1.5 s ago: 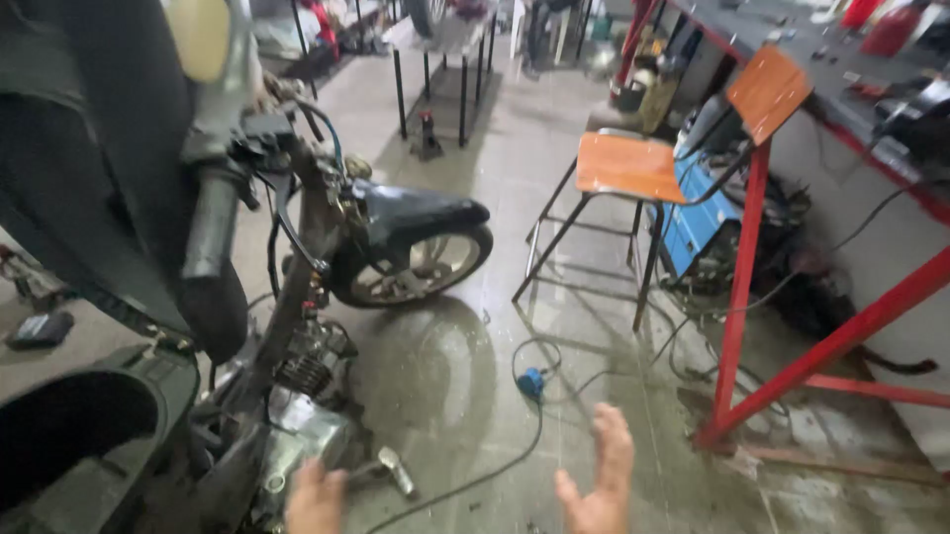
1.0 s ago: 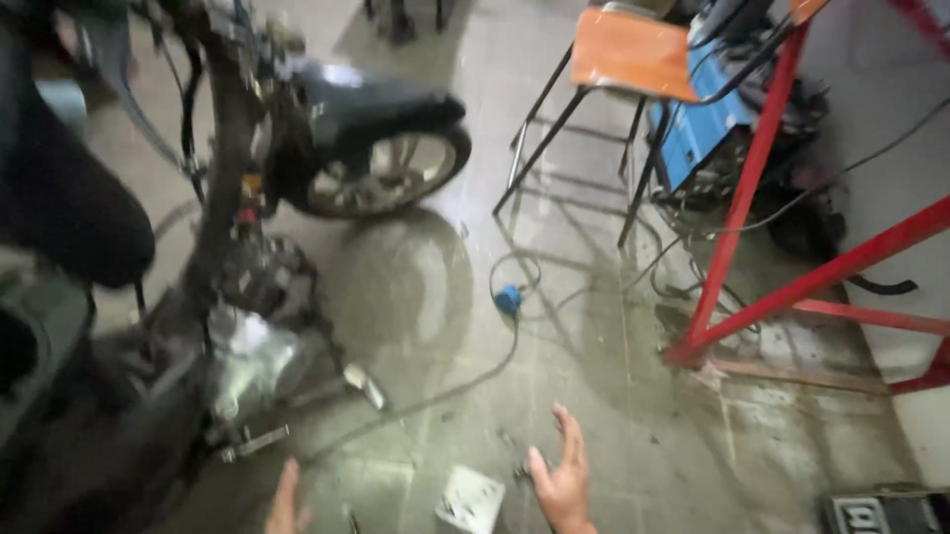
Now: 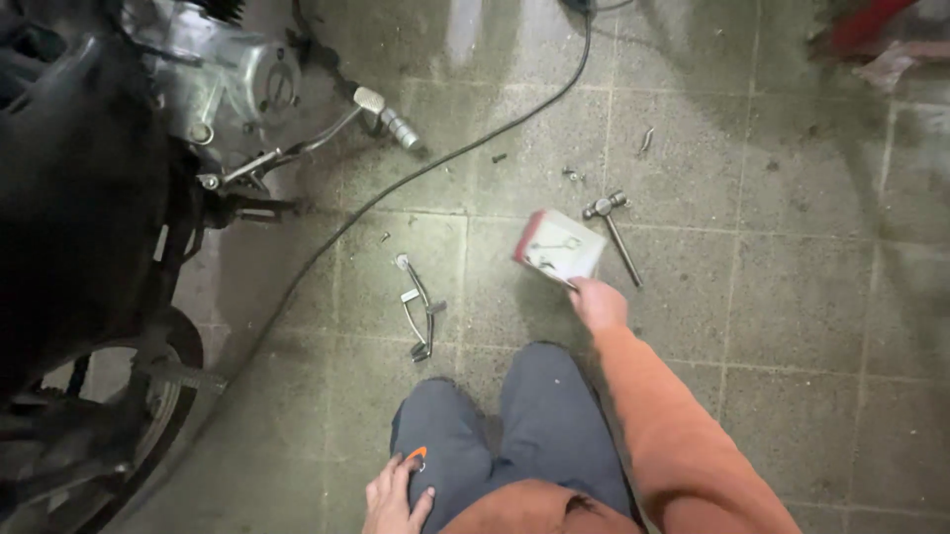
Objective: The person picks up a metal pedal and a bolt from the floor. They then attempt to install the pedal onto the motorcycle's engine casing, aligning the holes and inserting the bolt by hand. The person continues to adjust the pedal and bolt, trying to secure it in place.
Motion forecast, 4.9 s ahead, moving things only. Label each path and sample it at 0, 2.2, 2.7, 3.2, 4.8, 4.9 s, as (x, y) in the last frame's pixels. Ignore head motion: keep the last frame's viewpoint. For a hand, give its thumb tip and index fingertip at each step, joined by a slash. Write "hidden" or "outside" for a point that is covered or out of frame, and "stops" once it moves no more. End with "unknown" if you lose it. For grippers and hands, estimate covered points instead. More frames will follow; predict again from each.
small white and red cardboard box: (560, 246) (645, 388) (645, 388) (645, 388) hidden hidden
steel bolt: (647, 141) (647, 141) (547, 218) hidden hidden hidden
right hand: (572, 293)/(572, 285) (497, 257)/(501, 252) (542, 221)/(551, 222) (492, 281)/(505, 272) (478, 221)/(495, 198) (473, 217)/(490, 193)

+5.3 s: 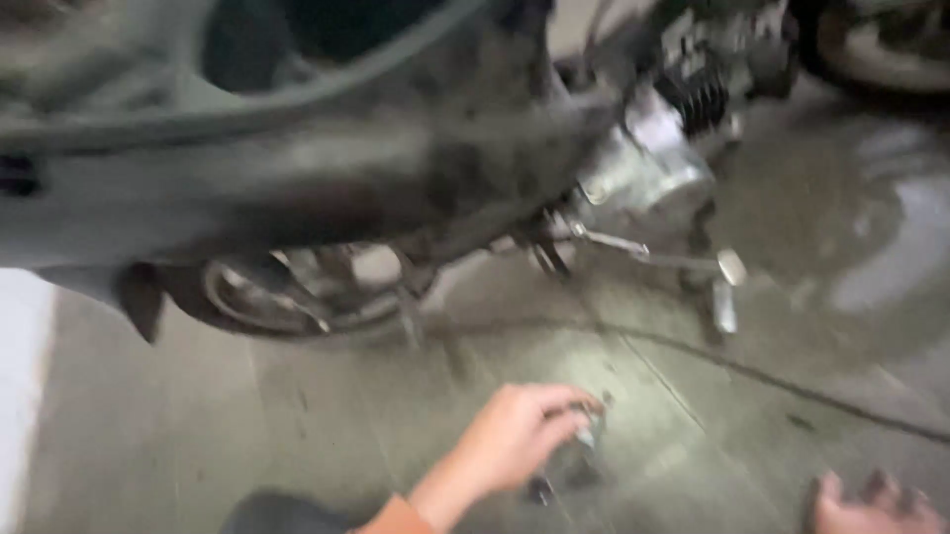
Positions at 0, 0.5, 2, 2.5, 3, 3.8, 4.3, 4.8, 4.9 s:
black footrest bar with silver pedals: (701, 237) (701, 237) (672, 239) (659, 258) (641, 279) (537, 281) (540, 267) (553, 262) (546, 248)
left hand: (583, 418)/(593, 405) (553, 414)/(562, 395) (807, 397)/(811, 375) (828, 365)/(824, 357) (841, 345)/(860, 304) (688, 422)/(708, 365) (704, 410)/(736, 362) (694, 390)/(738, 353) (690, 388)/(735, 355)
right hand: (836, 474)/(880, 476) (868, 480)/(879, 466) unknown

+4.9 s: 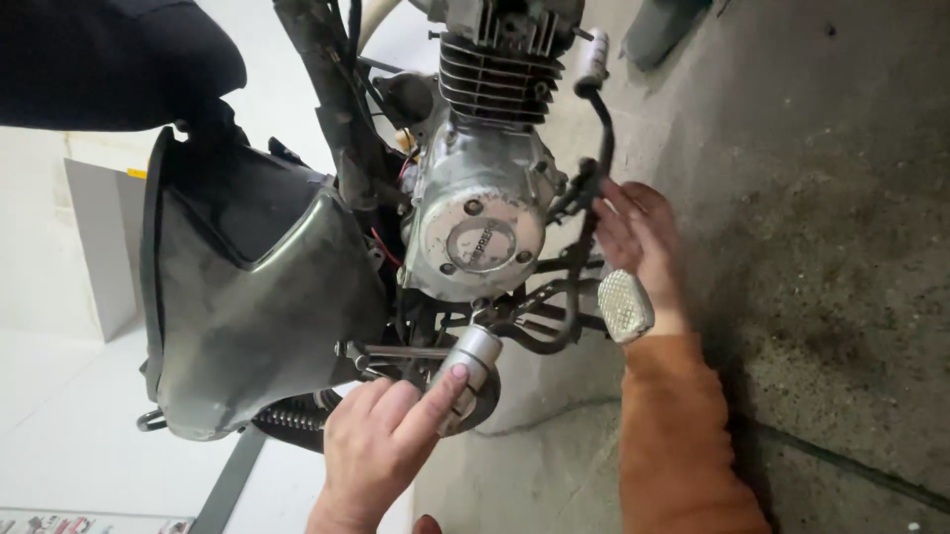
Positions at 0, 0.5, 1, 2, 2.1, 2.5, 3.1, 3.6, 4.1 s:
black footrest bar with silver pedals: (582, 237) (561, 255) (567, 263) (595, 266) (600, 264) (600, 270) (638, 266) (624, 259) (610, 272)
left hand: (437, 412)/(458, 365) (446, 443)/(462, 395) (526, 439)/(498, 368) (504, 390)/(486, 346) (505, 391)/(487, 347) (506, 396)/(488, 354) (559, 391)/(551, 355) (530, 371)/(516, 335) (525, 361)/(504, 324)
right hand: (635, 211)/(631, 188) (596, 222)/(584, 218) (589, 229)/(586, 224) (592, 359)/(576, 354) (561, 337)/(542, 322) (601, 379)/(578, 356) (669, 448)/(665, 415) (668, 424)/(668, 417) (628, 244)/(624, 237)

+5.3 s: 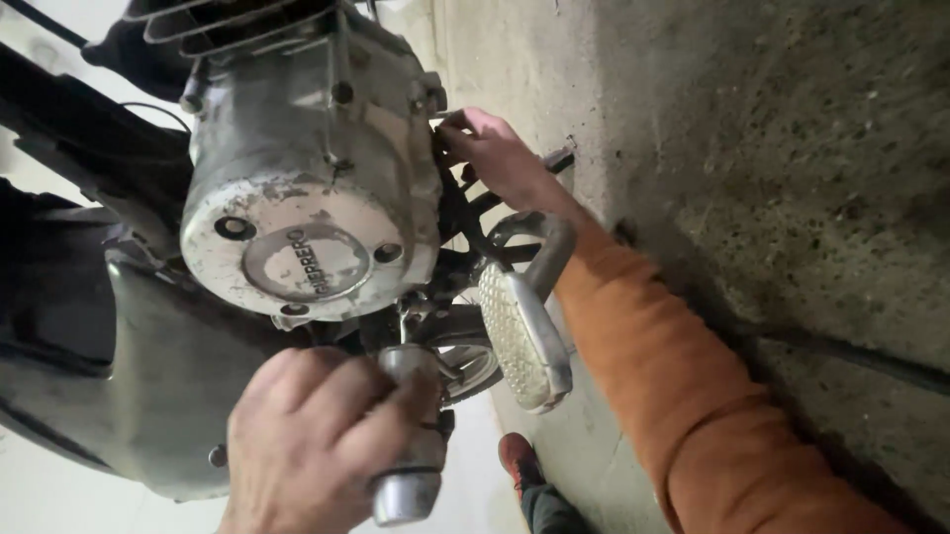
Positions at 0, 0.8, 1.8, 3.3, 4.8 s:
black footrest bar with silver pedals: (457, 215) (501, 212) (503, 232) stops
steel bolt: (442, 125) (481, 122) (443, 124) (443, 132) (445, 132)
left hand: (418, 411)/(422, 374) (363, 384)/(376, 320) (377, 376)/(382, 332) (366, 383)/(378, 357) (379, 395)/(388, 341)
right hand: (442, 127)/(433, 134) (482, 122)/(476, 118) (441, 132)/(449, 126) (447, 134)/(442, 134) (443, 145)/(444, 135)

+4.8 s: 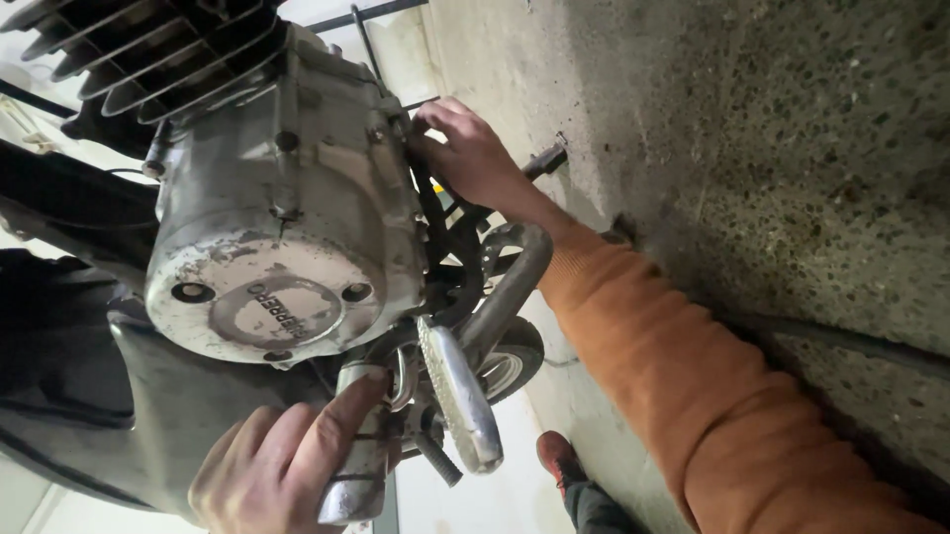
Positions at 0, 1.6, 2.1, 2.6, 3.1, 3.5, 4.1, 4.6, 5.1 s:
black footrest bar with silver pedals: (453, 237) (448, 194) (448, 194) (448, 194) (464, 214) (471, 234) stops
dark steel bolt: hidden hidden (341, 219) (460, 108) (459, 168) (448, 175) stops
long steel bolt: hidden hidden hidden hidden (237, 527) (269, 500) (225, 478) (224, 432) (231, 435)
right hand: (413, 142)/(414, 131) (642, 112)/outside (404, 288)/(433, 159) (482, 119)/(465, 94) (467, 180)/(450, 162) (467, 189)/(449, 171) (466, 192)/(449, 175) stops

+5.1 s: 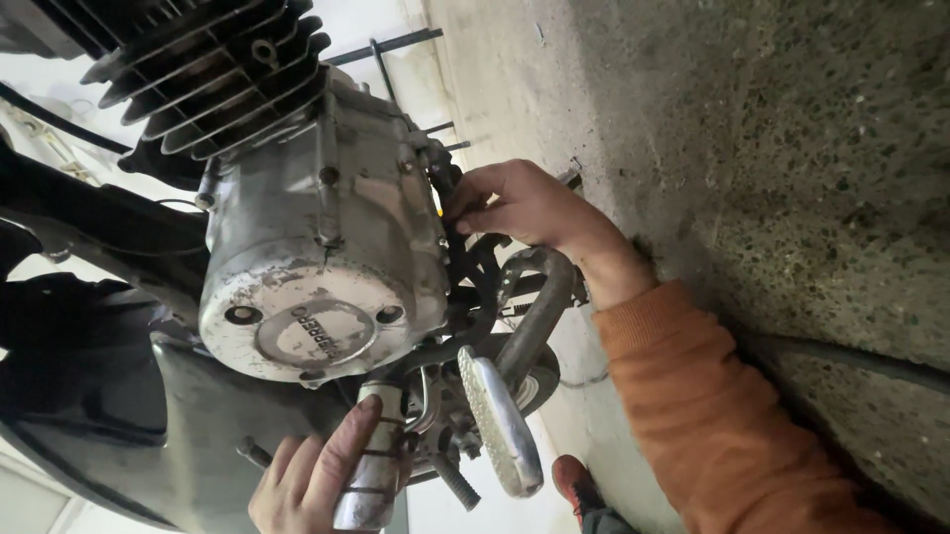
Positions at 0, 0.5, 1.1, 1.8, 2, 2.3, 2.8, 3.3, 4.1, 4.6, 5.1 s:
black footrest bar with silver pedals: (475, 267) (480, 265) (482, 258) (480, 262) (480, 262) (482, 261) (481, 264) (480, 262) (474, 282) (463, 251) (463, 251)
long steel bolt: (254, 452) (261, 447) (266, 444) (263, 442) (260, 439) (258, 438) (256, 432) (253, 441) (253, 457) (246, 461) hidden
left hand: (389, 454)/(355, 398) (382, 459)/(365, 387) (376, 463)/(376, 387) (384, 462)/(370, 386) (378, 459)/(362, 385) (371, 458)/(363, 385) (374, 463)/(362, 383) (375, 448)/(366, 382) (383, 462)/(373, 405) outside/(270, 523) unknown
right hand: (461, 229)/(450, 216) (461, 218)/(451, 202) (459, 212)/(450, 203) (465, 225)/(450, 204) (462, 219)/(448, 200) (462, 219)/(449, 203) (461, 220)/(449, 207) (462, 221)/(451, 206) (461, 234)/(451, 220) (593, 73)/(587, 62) (504, 371)/(460, 358)

